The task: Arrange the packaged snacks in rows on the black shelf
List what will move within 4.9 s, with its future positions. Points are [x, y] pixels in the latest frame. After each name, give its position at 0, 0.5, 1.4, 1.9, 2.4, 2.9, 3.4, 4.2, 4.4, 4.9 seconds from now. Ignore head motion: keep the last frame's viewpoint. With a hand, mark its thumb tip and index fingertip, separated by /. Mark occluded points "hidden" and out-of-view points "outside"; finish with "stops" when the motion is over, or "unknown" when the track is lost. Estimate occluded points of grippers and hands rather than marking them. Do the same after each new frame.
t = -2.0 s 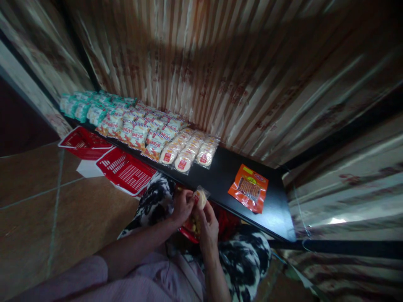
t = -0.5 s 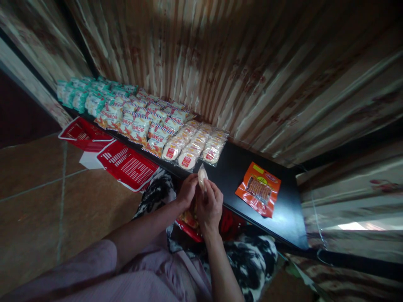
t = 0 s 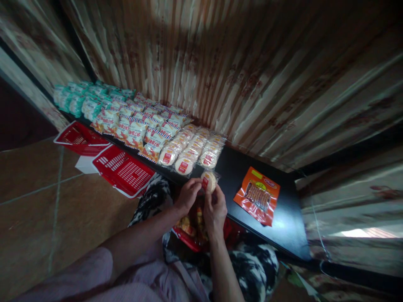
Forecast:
round rice cracker packet with red label: [208, 181] [209, 179] [208, 169] [208, 167] [207, 164] stops
left hand: [200, 185]/[204, 183] [200, 187]/[204, 181] [201, 188]/[210, 177] [205, 187]/[210, 175] [205, 187]/[209, 175] [205, 186]/[209, 174] [207, 185]/[212, 173] [208, 180]/[212, 168] stops
right hand: [209, 191]/[212, 184] [214, 186]/[216, 182] [214, 176]/[214, 175] [213, 173]/[212, 171] unknown

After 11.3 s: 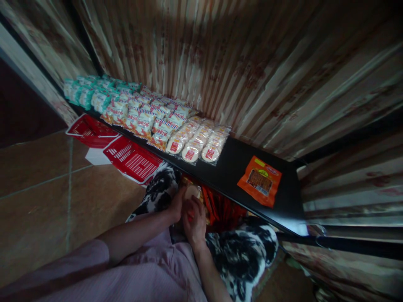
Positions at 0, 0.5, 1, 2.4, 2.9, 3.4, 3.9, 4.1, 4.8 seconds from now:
round rice cracker packet with red label: [192, 194] [197, 192] [204, 192] [211, 168] [211, 163] [211, 161] [209, 159] stops
left hand: [185, 188]/[191, 192] [197, 189]/[199, 189] [200, 194]/[200, 188] [204, 173]/[208, 165] [204, 172]/[209, 165] [205, 172]/[209, 163] [204, 175]/[211, 165] stops
right hand: [187, 210]/[187, 201] [195, 206]/[200, 195] [204, 202]/[206, 196] [215, 173]/[217, 171] [216, 168]/[217, 167] [216, 166]/[217, 165] [214, 165]/[216, 164] [214, 164]/[220, 162] [213, 165]/[219, 161]

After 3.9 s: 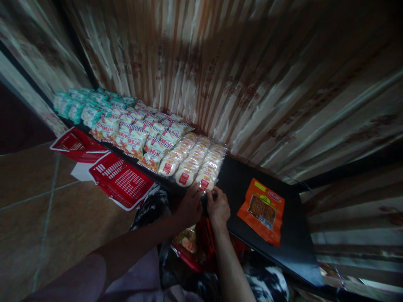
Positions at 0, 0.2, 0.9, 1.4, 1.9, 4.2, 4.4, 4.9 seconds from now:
round rice cracker packet with red label: hidden hidden hidden hidden [188, 224] [191, 231] [191, 233] [192, 238]
left hand: [199, 203]/[206, 192] [200, 205]/[206, 194] [201, 205]/[207, 194] [193, 236]/[200, 227] [177, 234]/[182, 225] [183, 235]/[190, 226] [183, 235]/[190, 224] [186, 240]/[195, 232]
right hand: [210, 191]/[212, 188] [210, 190]/[217, 186] [209, 191]/[215, 185] [208, 219]/[204, 213] [198, 230]/[198, 220] [191, 244]/[195, 226] [188, 245]/[193, 228] [200, 234]/[194, 231]

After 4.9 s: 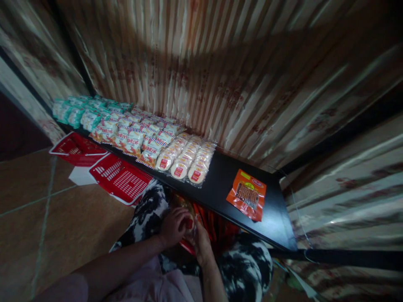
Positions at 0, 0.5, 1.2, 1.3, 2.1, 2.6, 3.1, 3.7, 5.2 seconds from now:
round rice cracker packet with red label: [188, 222] [190, 221] [189, 216] [190, 216] [192, 211] [192, 203] [193, 196] [195, 185] [197, 178]
left hand: [183, 225]/[191, 217] [185, 220]/[183, 203] [184, 215]/[188, 204] [183, 214]/[188, 203] [182, 205]/[183, 202] [185, 197]/[185, 193] [184, 194]/[186, 187] [185, 187]/[189, 180] [194, 187]/[198, 184]

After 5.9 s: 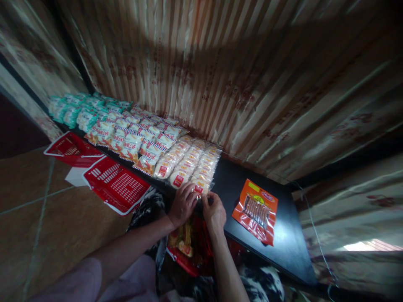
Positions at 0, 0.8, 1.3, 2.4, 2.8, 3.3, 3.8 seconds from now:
right hand: [205, 194]/[206, 195] [216, 194]/[214, 190] [218, 187]/[216, 181] [218, 179]/[216, 175] [217, 177]/[215, 171] [214, 183]/[219, 176] [200, 198]/[203, 186]

